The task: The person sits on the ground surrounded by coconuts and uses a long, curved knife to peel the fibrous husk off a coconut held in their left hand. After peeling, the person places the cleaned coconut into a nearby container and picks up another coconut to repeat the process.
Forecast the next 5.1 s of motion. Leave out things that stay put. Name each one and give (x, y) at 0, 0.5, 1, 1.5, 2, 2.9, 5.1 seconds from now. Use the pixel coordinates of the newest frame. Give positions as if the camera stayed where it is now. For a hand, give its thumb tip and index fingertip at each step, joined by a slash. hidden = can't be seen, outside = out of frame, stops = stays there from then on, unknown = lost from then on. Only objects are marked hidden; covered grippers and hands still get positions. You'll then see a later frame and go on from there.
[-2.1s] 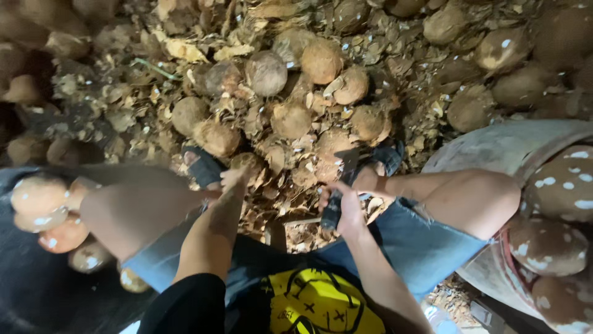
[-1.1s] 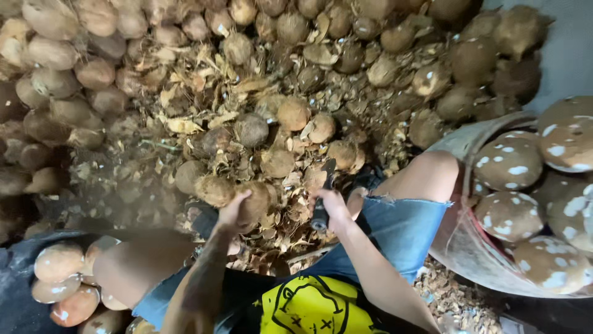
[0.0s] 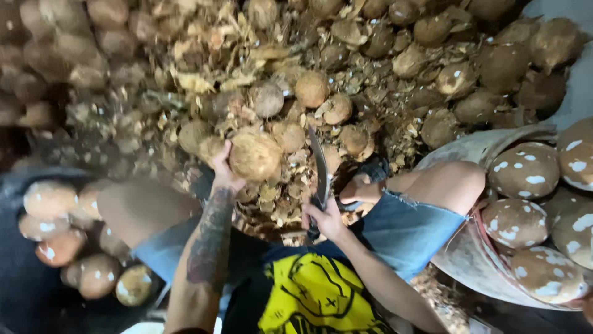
brown fibrous coconut: (255, 155) (251, 162) (257, 167) (250, 162) (258, 164) (271, 157) (256, 172)
long curved knife: (321, 176) (290, 185) (323, 188) (291, 189) (300, 186) (323, 177) (287, 194)
left hand: (230, 142)/(248, 140) (229, 146)/(245, 146) (235, 153)/(251, 153) (225, 155)/(241, 157) (234, 155)/(253, 160) (251, 146)/(263, 147) (233, 161)/(247, 157)
right hand: (301, 208)/(306, 222) (291, 218)/(297, 232) (300, 228)/(303, 235) (294, 224)/(298, 233) (294, 225)/(295, 233) (310, 210)/(311, 216) (288, 227)/(293, 231)

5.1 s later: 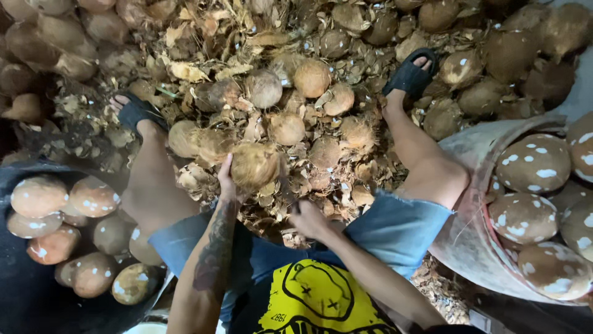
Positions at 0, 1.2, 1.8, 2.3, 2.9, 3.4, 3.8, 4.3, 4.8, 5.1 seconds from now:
long curved knife: (286, 188) (288, 192) (281, 188) (327, 219) (309, 205) (301, 169) (307, 200) (292, 193) (306, 209) (299, 188)
right hand: (289, 222)/(293, 226) (284, 223)/(292, 228) (295, 228)/(299, 234) (293, 220)/(297, 212) (296, 229)/(295, 223) (300, 211)/(301, 213) (298, 218)/(303, 236) (287, 226)/(294, 227) (293, 223)/(297, 230) (297, 227)/(302, 236)

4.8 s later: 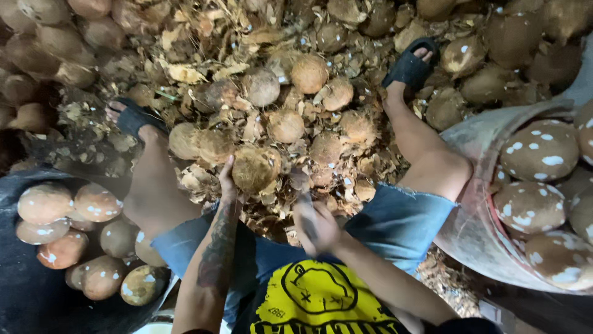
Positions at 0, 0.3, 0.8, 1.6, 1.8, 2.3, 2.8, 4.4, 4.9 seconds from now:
long curved knife: (305, 206) (297, 185) (279, 181) (288, 211) (303, 192) (298, 194) (300, 201) (298, 164) (290, 184)
left hand: (229, 156)/(243, 151) (229, 161)/(242, 156) (235, 162)/(247, 159) (237, 156)/(247, 154) (234, 158)/(249, 155) (226, 155)/(247, 154) (226, 156)/(245, 156) (228, 156)/(235, 152) (217, 158)/(232, 157)
right hand: (292, 221)/(297, 228) (296, 224)/(301, 233) (290, 225)/(300, 233) (294, 228)/(300, 229) (302, 215)/(308, 220) (304, 225)/(303, 225) (294, 225)/(294, 219) (300, 209)/(298, 210) (293, 215)/(301, 231)

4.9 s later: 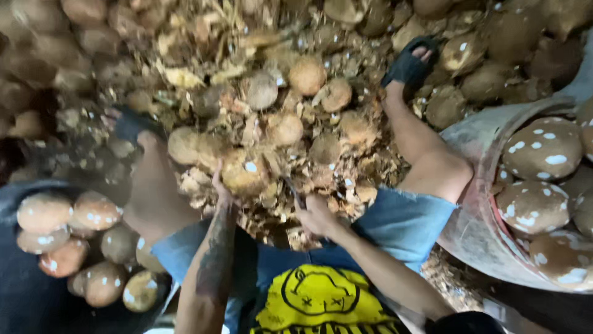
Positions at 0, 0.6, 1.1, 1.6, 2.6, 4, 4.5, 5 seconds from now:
long curved knife: (290, 186) (306, 190) (299, 199) (278, 180) (286, 199) (304, 195) (303, 204) (299, 187)
left hand: (216, 160)/(231, 158) (229, 169)/(234, 163) (219, 160)/(234, 155) (226, 158)/(242, 156) (227, 158)/(243, 158) (229, 154)/(246, 151) (232, 159)/(245, 156) (225, 161)/(240, 154)
right hand: (293, 216)/(301, 232) (305, 211)/(312, 227) (296, 219)/(298, 219) (292, 220)/(291, 205) (300, 225)/(296, 218) (299, 220)/(294, 214) (294, 224)/(291, 216) (294, 221)/(293, 221)

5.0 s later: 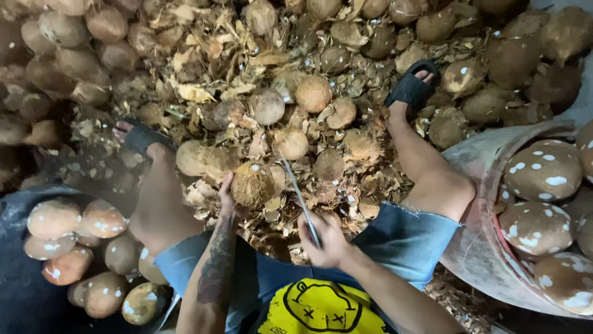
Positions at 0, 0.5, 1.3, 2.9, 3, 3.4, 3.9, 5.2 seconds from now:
long curved knife: (302, 204) (302, 194) (295, 206) (300, 207) (294, 216) (301, 200) (298, 187) (291, 206)
right hand: (297, 238)/(296, 237) (305, 232)/(307, 236) (298, 237)/(299, 234) (305, 228)/(306, 228) (294, 239)/(300, 238) (296, 233)/(296, 233) (297, 227)/(297, 227) (299, 234)/(303, 231)

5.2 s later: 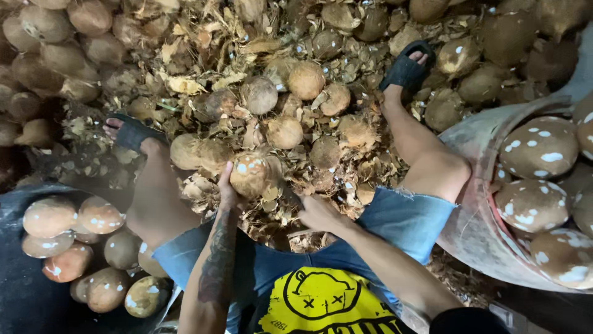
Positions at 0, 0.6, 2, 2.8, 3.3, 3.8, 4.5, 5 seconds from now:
brown fibrous coconut: (252, 174) (257, 178) (252, 176) (258, 185) (255, 179) (252, 175) (249, 173) (254, 176)
long curved knife: (289, 193) (298, 192) (288, 175) (293, 197) (298, 218) (286, 174) (289, 184) (299, 173)
right hand: (298, 220)/(301, 217) (306, 218)/(311, 221) (299, 224)/(302, 223) (305, 226)/(310, 228) (296, 239)/(301, 240) (294, 223)/(294, 214) (287, 220)/(290, 220) (295, 212)/(295, 217)

